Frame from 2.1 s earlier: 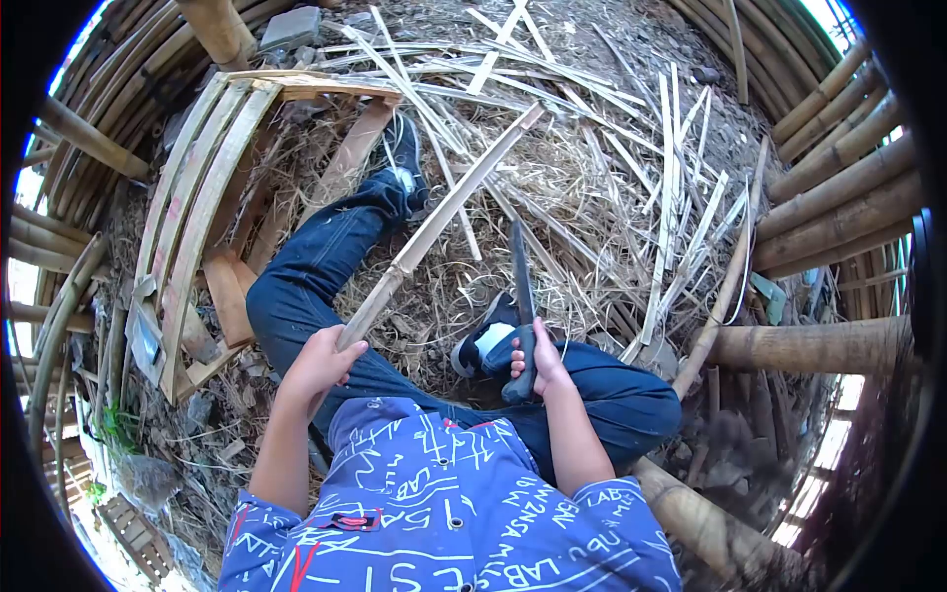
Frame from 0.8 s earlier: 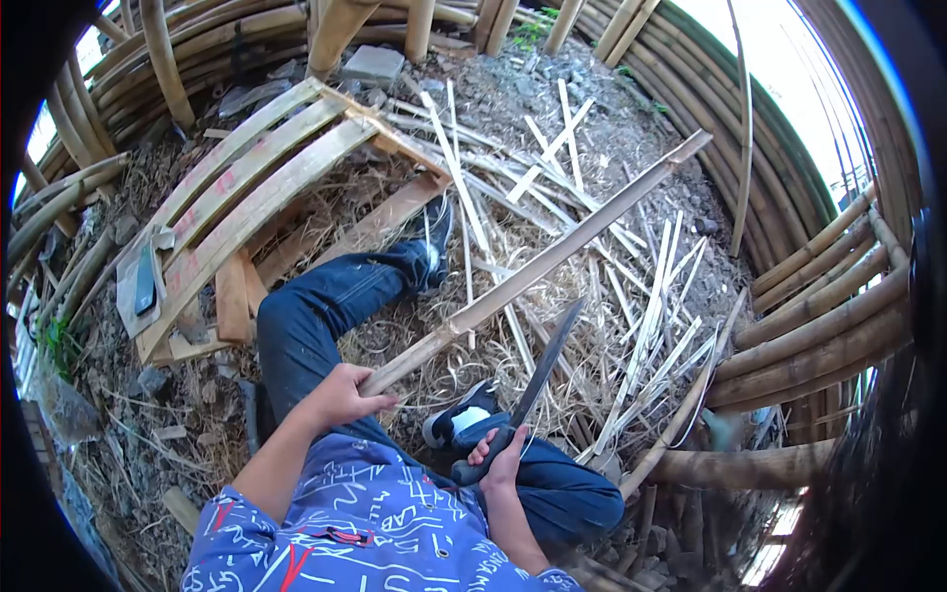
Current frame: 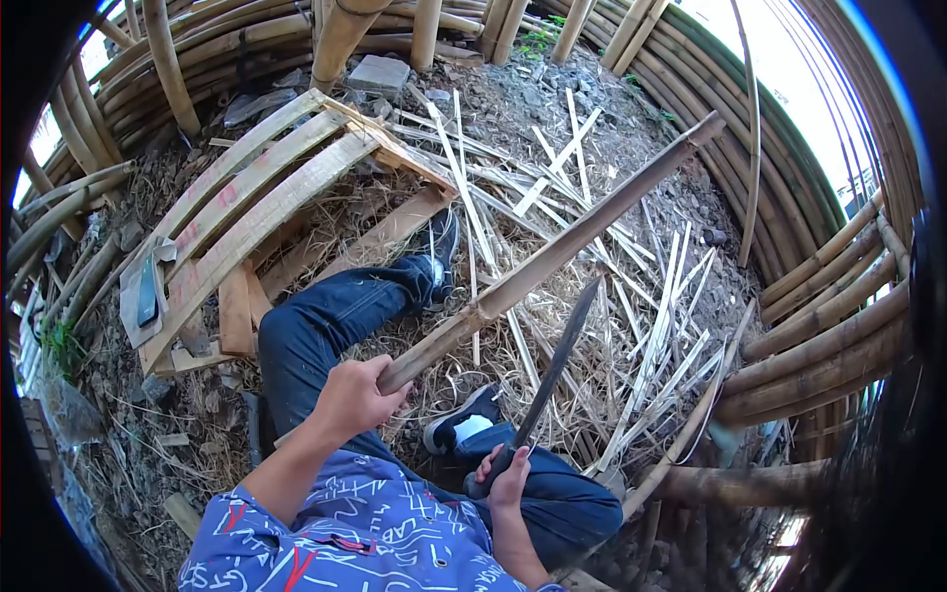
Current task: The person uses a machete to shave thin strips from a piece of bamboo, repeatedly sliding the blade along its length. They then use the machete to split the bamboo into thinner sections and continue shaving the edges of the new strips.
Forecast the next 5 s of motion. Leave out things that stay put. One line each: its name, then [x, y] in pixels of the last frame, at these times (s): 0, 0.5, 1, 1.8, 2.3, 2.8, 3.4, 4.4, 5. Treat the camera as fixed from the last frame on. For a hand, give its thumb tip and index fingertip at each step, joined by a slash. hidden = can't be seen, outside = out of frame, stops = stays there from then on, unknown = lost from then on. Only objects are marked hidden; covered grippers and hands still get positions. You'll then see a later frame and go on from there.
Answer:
long split bamboo slat: [521, 281] [526, 321] [500, 385] [457, 404] [466, 391] [470, 391] [475, 380] [460, 387] [443, 386]
machete with dark handle: [547, 385] [549, 369] [470, 344] [548, 369] [464, 358] [478, 358] [458, 354] [489, 348] [525, 354]
left hand: [410, 384]/[391, 379] [420, 403]/[398, 391] [402, 438]/[383, 417] [369, 452]/[349, 437] [388, 431]/[369, 416] [391, 430]/[371, 418] [391, 423]/[374, 410] [364, 426]/[347, 413] [339, 424]/[306, 410]
right hand: [531, 443]/[493, 454] [520, 454]/[499, 460] [498, 437]/[524, 447] [550, 406]/[554, 427] [481, 417]/[493, 435] [504, 412]/[519, 426] [483, 405]/[497, 423] [510, 394]/[522, 410] [533, 392]/[544, 409]

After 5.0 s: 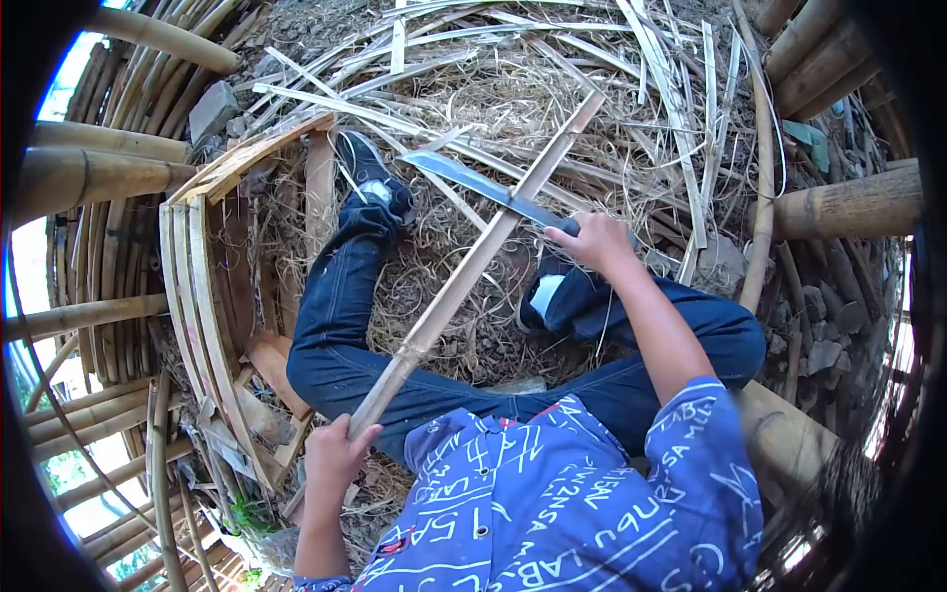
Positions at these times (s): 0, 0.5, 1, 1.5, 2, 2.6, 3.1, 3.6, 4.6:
long split bamboo slat: [447, 303] [434, 317] [432, 317] [423, 311] [422, 312] [426, 317] [420, 314] [419, 314] [417, 304]
machete with dark handle: [506, 197] [506, 198] [508, 200] [451, 241] [541, 180] [510, 199] [490, 200] [483, 204] [461, 226]
left hand: [377, 425]/[348, 433] [365, 427]/[341, 443] [365, 433]/[334, 446] [358, 421]/[328, 435] [355, 422]/[326, 437] [362, 432]/[333, 444] [352, 431]/[323, 445] [352, 429]/[322, 443] [347, 418]/[317, 431]
right hand: [545, 231]/[579, 234] [546, 232]/[579, 235] [552, 231]/[586, 229] [503, 276]/[540, 267] [564, 220]/[589, 232] [547, 232]/[574, 245] [539, 232]/[572, 238] [533, 232]/[570, 238] [518, 247]/[551, 241]

